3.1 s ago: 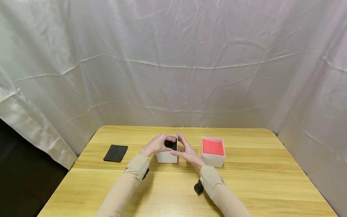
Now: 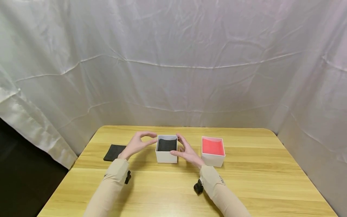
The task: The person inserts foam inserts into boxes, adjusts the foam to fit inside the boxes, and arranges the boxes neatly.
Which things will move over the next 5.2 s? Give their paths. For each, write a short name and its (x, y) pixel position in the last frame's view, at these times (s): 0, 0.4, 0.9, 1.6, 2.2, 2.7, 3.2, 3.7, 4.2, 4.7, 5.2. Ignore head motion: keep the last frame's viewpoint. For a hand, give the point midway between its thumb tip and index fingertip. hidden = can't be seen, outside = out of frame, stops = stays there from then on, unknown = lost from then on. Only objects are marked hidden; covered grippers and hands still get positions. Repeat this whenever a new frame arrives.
black square foam insert: (114, 153) (114, 153) (114, 153) (119, 152) (124, 153) (131, 156) (133, 160) (133, 160) (134, 156) (138, 141) (147, 136)
left hand: (158, 139) (143, 141) (130, 146) (123, 151) (127, 153) (132, 155) (135, 156) (135, 156) (134, 149) (135, 139) (142, 132)

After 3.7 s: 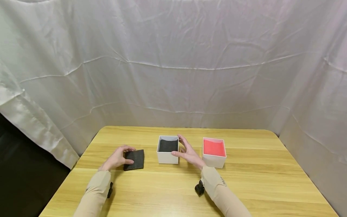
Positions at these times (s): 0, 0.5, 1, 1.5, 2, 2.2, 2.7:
black square foam insert: (134, 160) (136, 157) (140, 142) (149, 137) (157, 137) (160, 137) hidden
left hand: (136, 156) (135, 150) (136, 139) (144, 133) (152, 132) (156, 131) unknown

